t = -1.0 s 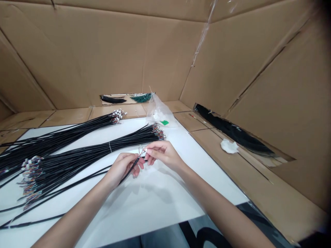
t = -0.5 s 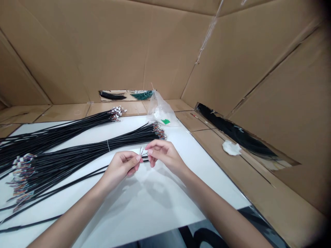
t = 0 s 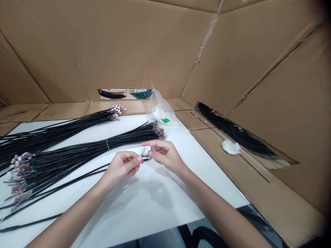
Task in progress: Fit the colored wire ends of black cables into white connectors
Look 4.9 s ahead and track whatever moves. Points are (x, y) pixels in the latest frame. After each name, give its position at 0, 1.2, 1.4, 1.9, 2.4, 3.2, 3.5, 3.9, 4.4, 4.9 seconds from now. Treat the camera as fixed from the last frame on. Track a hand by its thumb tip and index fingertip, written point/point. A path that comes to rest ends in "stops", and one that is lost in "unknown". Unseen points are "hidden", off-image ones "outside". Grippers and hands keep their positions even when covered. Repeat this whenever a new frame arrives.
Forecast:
black cable with colored wire ends: (60, 216) (65, 213) (67, 213) (66, 214) (70, 208) (75, 199) (76, 194) stops
left hand: (148, 156)/(139, 170) (140, 153)/(139, 151) (141, 153)/(144, 153) (143, 153)/(140, 158) (142, 155)/(139, 158) (140, 160)/(140, 163) (139, 161)/(141, 165) (140, 161)/(141, 165) (140, 161)/(141, 165) (139, 161)/(142, 162)
right hand: (147, 152)/(141, 147) (146, 151)/(144, 150) (145, 153)/(144, 153) (145, 149)/(146, 153) (145, 152)/(148, 160) (146, 156)/(148, 160) stops

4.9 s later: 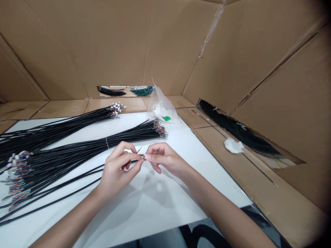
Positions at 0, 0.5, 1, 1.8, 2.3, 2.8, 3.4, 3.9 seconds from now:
black cable with colored wire ends: (73, 193) (73, 193) (75, 195) (70, 198) (66, 200) (64, 198) (62, 201) (60, 203)
left hand: (140, 160)/(143, 161) (139, 159)/(146, 156) (143, 160)/(146, 158) (141, 161)/(146, 159) (139, 157)/(143, 156) (136, 155)/(138, 155) (134, 153)/(135, 156) (135, 151)/(134, 154)

